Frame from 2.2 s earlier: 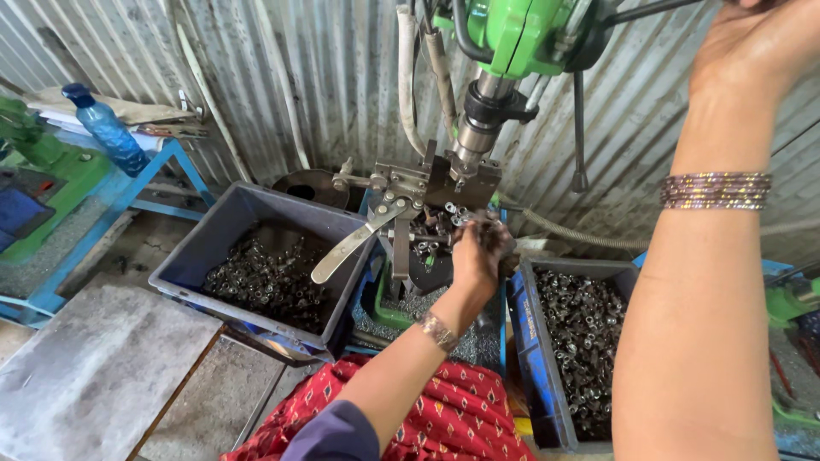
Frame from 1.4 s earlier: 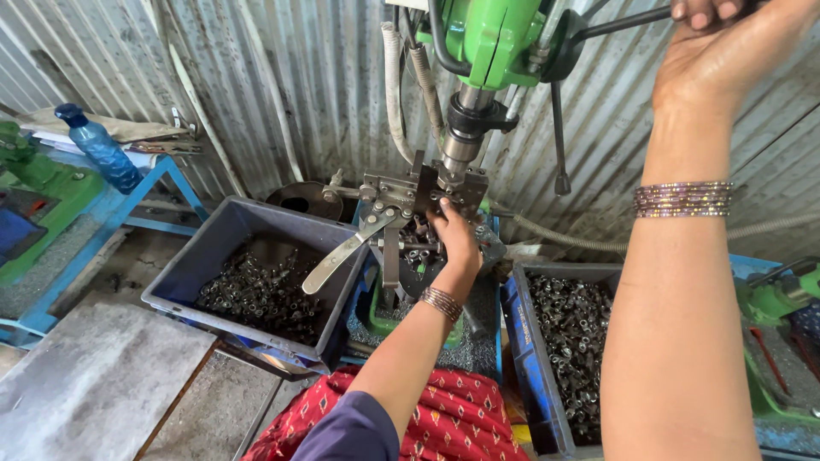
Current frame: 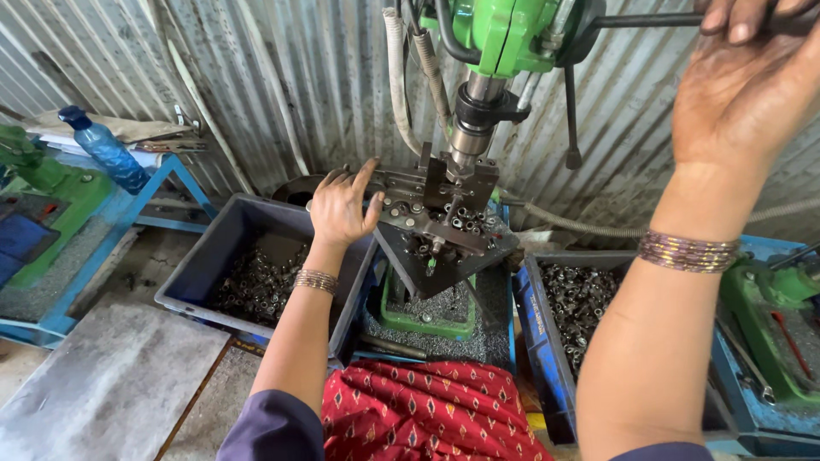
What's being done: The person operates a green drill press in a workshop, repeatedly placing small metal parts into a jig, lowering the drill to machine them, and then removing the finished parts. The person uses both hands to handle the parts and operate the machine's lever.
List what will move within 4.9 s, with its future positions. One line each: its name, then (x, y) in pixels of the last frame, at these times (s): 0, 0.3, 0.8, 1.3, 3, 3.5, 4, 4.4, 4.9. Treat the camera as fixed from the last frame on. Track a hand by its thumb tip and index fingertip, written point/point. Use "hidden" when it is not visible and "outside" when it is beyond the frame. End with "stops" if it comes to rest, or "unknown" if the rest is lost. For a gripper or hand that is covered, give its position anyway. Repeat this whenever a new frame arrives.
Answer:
black drill press feed lever: (647, 20) (643, 23) (642, 27) (644, 34) outside outside outside stops
silver toggle clamp handle: (347, 211) (346, 211) (344, 212) (345, 210) (339, 268) stops
small metal part: (456, 192) (456, 192) (456, 192) (456, 192) (455, 197) (324, 155) hidden hidden hidden
small metal part: hidden hidden hidden hidden hidden hidden (453, 229) (459, 212) (454, 190)
left hand: (382, 193)/(372, 155) (377, 192)/(371, 154) (375, 191)/(371, 152) (377, 192)/(373, 153) (436, 183)/(465, 179) (312, 184)/(344, 162) (469, 251)/(466, 246) (474, 214)/(470, 202) (454, 185)/(481, 188)
right hand: (798, 16)/(747, 57) (786, 24)/(733, 68) (787, 39)/(730, 85) (793, 46)/(729, 97) outside unknown

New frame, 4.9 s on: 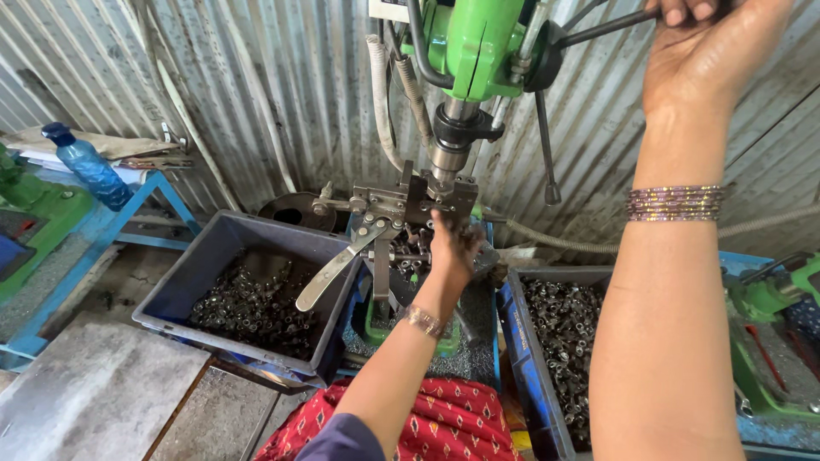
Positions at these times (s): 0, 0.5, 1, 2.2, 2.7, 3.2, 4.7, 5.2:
black drill press feed lever: (606, 27) (609, 29) (606, 55) (608, 67) (606, 74) (589, 104) hidden hidden
silver toggle clamp handle: (327, 275) (322, 245) (330, 219) (328, 222) (329, 221) (330, 221) (318, 278) (318, 278)
small metal part: (439, 207) (439, 207) (439, 207) (439, 207) (439, 207) (439, 207) (301, 190) hidden
left hand: (439, 203)/(465, 206) (342, 222)/(311, 191) (362, 209)/(349, 182) (360, 205)/(350, 188) (358, 206)/(351, 189) (358, 207)/(350, 190) (296, 214)/(325, 194) (463, 267)/(473, 249)
right hand: outside/(716, 14) outside/(718, 2) (775, 29)/(728, 50) (764, 95)/(705, 117) (760, 104)/(695, 129) (712, 140)/(661, 170) unknown

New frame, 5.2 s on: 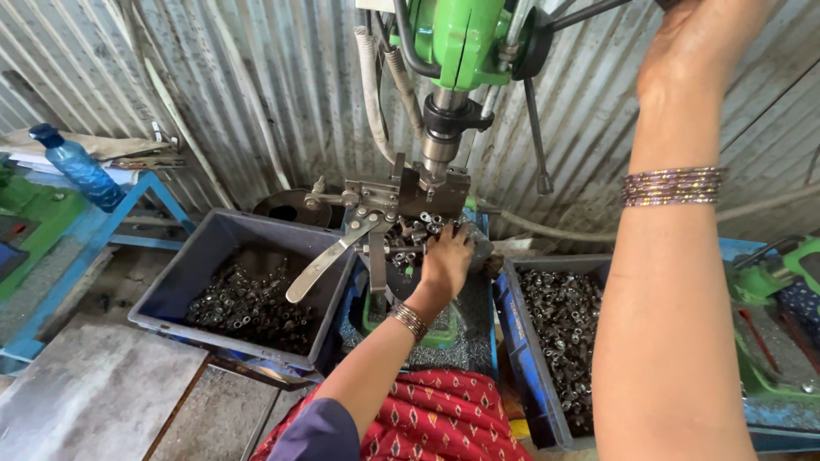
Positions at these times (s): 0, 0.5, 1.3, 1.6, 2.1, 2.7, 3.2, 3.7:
black drill press feed lever: hidden (599, 11) (599, 8) (598, 11) (601, 23) (606, 39) (603, 45) (596, 50)
silver toggle clamp handle: (318, 269) (318, 269) (318, 269) (317, 268) (326, 219) stops
small metal part: (451, 229) (431, 214) (433, 199) stops
left hand: (459, 260)/(469, 242) (445, 211)/(433, 205) (476, 229)/(474, 221) (370, 240)/(360, 222) (360, 204)/(346, 167) (356, 204)/(349, 167) stops

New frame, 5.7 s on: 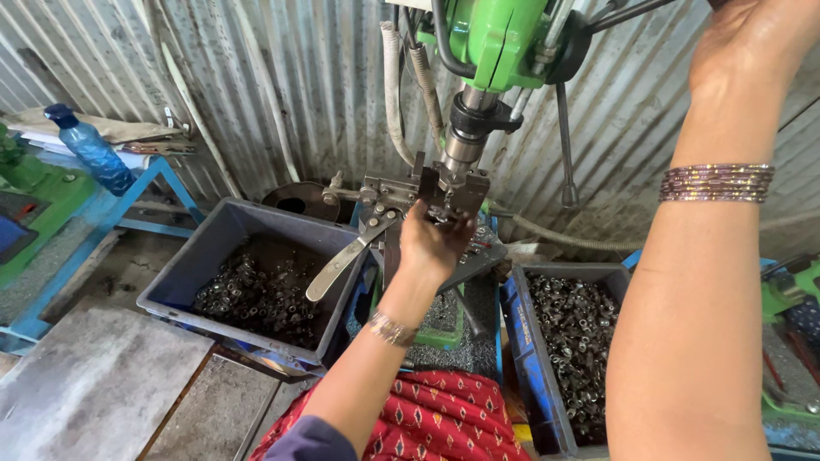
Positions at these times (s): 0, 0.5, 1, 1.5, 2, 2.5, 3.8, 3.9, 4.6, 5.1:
black drill press feed lever: hidden hidden hidden (643, 12) (645, 11) (647, 12) (624, 58) (623, 57) (620, 65) (617, 70)
silver toggle clamp handle: (337, 266) (337, 266) (337, 266) (337, 266) (337, 266) (332, 231) (339, 215) stops
small metal part: hidden hidden (457, 236) (451, 208) (448, 200) stops
left hand: (418, 197)/(442, 195) (479, 261)/(485, 246) (466, 261)/(468, 246) (441, 205)/(435, 203) (470, 216)/(487, 216) (370, 206)/(347, 170) (368, 203)/(362, 163) stops

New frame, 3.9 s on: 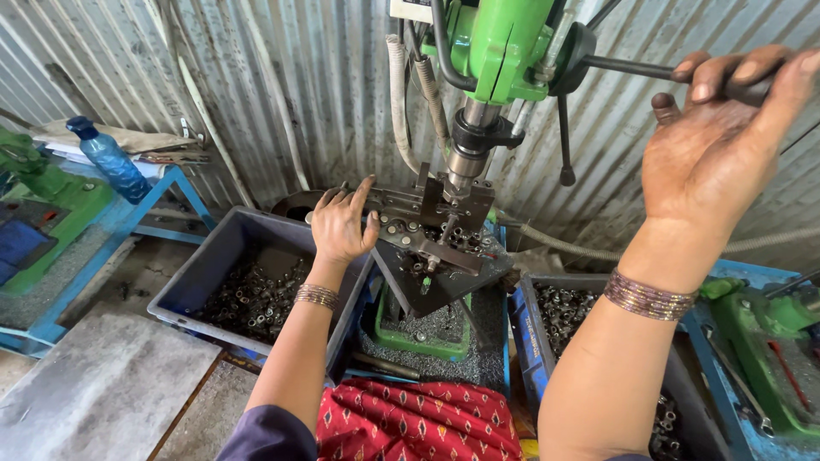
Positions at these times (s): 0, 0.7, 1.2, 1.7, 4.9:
black drill press feed lever: (632, 67) (629, 75) (626, 79) (614, 105) (624, 24)
silver toggle clamp handle: (346, 223) (345, 224) (346, 224) (349, 224) (330, 275)
left hand: (375, 212)/(369, 173) (374, 211)/(367, 172) (375, 211)/(370, 172) (383, 211)/(372, 171) (436, 210)/(425, 203)
right hand: (781, 99)/(723, 119) (778, 118)/(717, 135) (772, 128)/(711, 141) (734, 163)/(680, 177) outside

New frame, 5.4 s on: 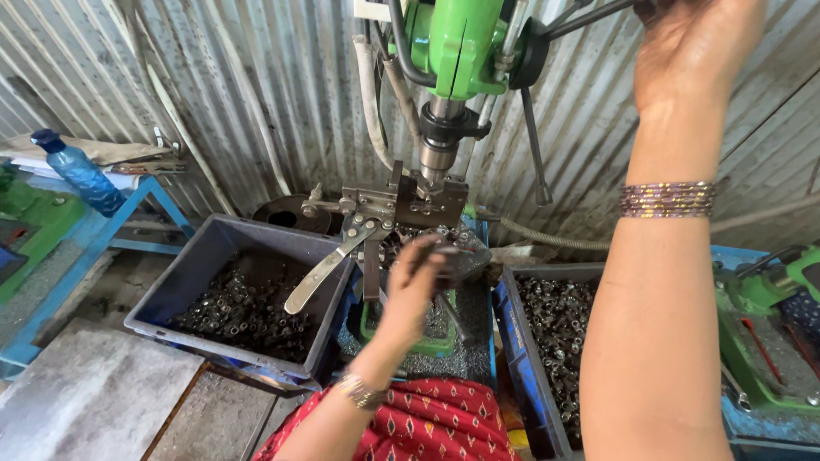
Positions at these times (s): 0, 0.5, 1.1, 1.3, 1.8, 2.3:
silver toggle clamp handle: (314, 279) (321, 229) stops
left hand: (432, 256)/(434, 240) (356, 207)/(342, 170) (357, 206)/(344, 176) stops

